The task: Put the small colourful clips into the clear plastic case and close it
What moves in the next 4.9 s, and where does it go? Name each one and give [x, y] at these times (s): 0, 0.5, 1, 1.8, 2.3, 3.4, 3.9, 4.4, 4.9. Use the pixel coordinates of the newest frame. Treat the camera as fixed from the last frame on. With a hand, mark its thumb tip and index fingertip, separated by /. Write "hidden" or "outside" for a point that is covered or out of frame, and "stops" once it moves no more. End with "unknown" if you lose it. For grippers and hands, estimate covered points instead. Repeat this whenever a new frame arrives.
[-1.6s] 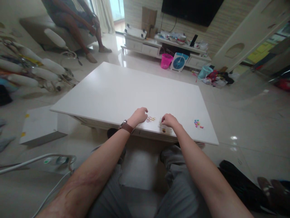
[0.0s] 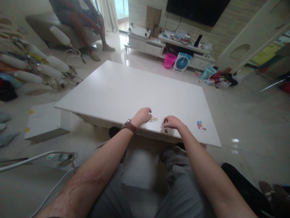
small green clip: hidden hidden hidden hidden hidden hidden hidden [164, 119] [158, 118]
left hand: [149, 115]/[151, 113] [150, 116]/[151, 114] [150, 116]/[152, 114] [150, 116]/[152, 115] [151, 117]/[152, 116] [152, 118]/[152, 117] [151, 117]/[152, 117] [151, 118]/[152, 117] [159, 119]/[158, 117]
right hand: [165, 126]/[164, 124] [166, 129]/[164, 128] [164, 123]/[163, 123] [168, 117]/[167, 116] [164, 123]/[163, 121] [165, 123]/[163, 122] [165, 122]/[163, 122] [165, 121]/[165, 120] [157, 119]/[160, 119]

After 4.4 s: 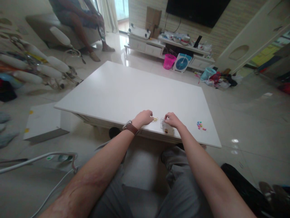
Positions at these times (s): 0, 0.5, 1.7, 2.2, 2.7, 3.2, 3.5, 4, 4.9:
small green clip: [164, 120] [158, 118] [158, 116] [158, 117] [157, 116] [155, 120] [155, 123] stops
left hand: [152, 118]/[152, 117] [160, 119]/[158, 117] [156, 116]/[156, 114] [159, 116]/[159, 115] [157, 117]/[156, 114] [151, 111]/[152, 111] [151, 112]/[153, 111] stops
right hand: [165, 121]/[165, 121] [158, 120]/[161, 119] [159, 115]/[163, 115] [156, 118]/[162, 118] [156, 116]/[157, 116] [156, 120]/[156, 120] [158, 119]/[157, 118] [166, 128]/[164, 127] [162, 123]/[161, 123]

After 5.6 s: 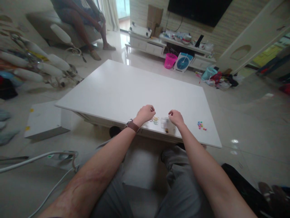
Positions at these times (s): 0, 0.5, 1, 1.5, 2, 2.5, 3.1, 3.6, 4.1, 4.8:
left hand: [153, 112]/[155, 112] [152, 113]/[154, 113] [153, 113]/[155, 113] [153, 113]/[155, 113] [150, 110]/[151, 110] [149, 112]/[151, 112] [150, 116]/[152, 116] [150, 124]/[151, 124] [156, 119]/[156, 118] [141, 118]/[142, 118]
right hand: [171, 116]/[169, 115] [169, 124]/[167, 121] [168, 123]/[167, 123] [169, 123]/[168, 123] [161, 121]/[160, 120] [161, 119]/[161, 117] [172, 127]/[171, 123] [169, 122]/[169, 116] [169, 123]/[169, 119] [168, 129]/[165, 126]

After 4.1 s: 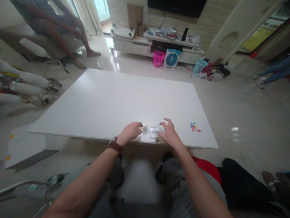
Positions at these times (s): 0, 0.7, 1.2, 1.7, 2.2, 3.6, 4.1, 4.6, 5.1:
bunch of small pink clips: hidden hidden hidden hidden hidden [140, 127] [149, 131] stops
left hand: [143, 129]/[144, 128] [128, 130]/[129, 129] [135, 128]/[134, 126] [133, 129]/[133, 130] [133, 128]/[134, 129] [140, 128]/[140, 128] [151, 130]/[150, 130] stops
right hand: [159, 132]/[158, 126] [157, 139]/[155, 136] [158, 136]/[156, 133] [158, 136]/[156, 134] [158, 135]/[156, 132] [157, 133]/[156, 132] [149, 130]/[149, 131] stops

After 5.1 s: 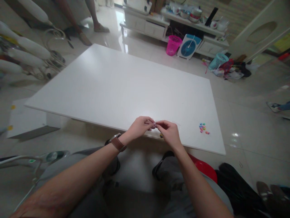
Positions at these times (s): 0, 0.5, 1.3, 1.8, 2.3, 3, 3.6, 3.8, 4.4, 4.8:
left hand: [156, 126]/[156, 125] [155, 124]/[156, 126] [151, 117]/[149, 118] [155, 125]/[156, 126] [155, 125]/[155, 125] [140, 117]/[142, 117] [144, 120]/[143, 119] [144, 121]/[143, 121] stops
right hand: [156, 125]/[154, 124] [155, 125]/[155, 125] [160, 124]/[160, 124] [156, 125]/[156, 125] [155, 125]/[156, 126] [158, 124]/[158, 125] [161, 126]/[160, 126] stops

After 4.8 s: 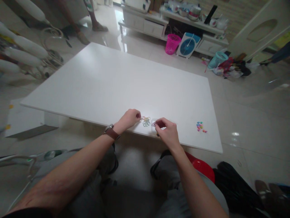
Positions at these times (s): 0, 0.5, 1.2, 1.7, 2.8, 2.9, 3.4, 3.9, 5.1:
left hand: [140, 118]/[140, 120] [138, 119]/[139, 120] [140, 118]/[142, 119] [140, 118]/[140, 119] [151, 123]/[153, 123] [150, 124]/[152, 123] [153, 124]/[154, 123] [154, 126]/[154, 124] [153, 128]/[156, 128]
right hand: [157, 125]/[155, 125] [157, 125]/[154, 125] [156, 126]/[153, 126] [156, 126]/[154, 127] [155, 124]/[154, 124] [154, 124]/[154, 123] [152, 123]/[154, 123] [150, 124]/[153, 124] [153, 125]/[152, 125]

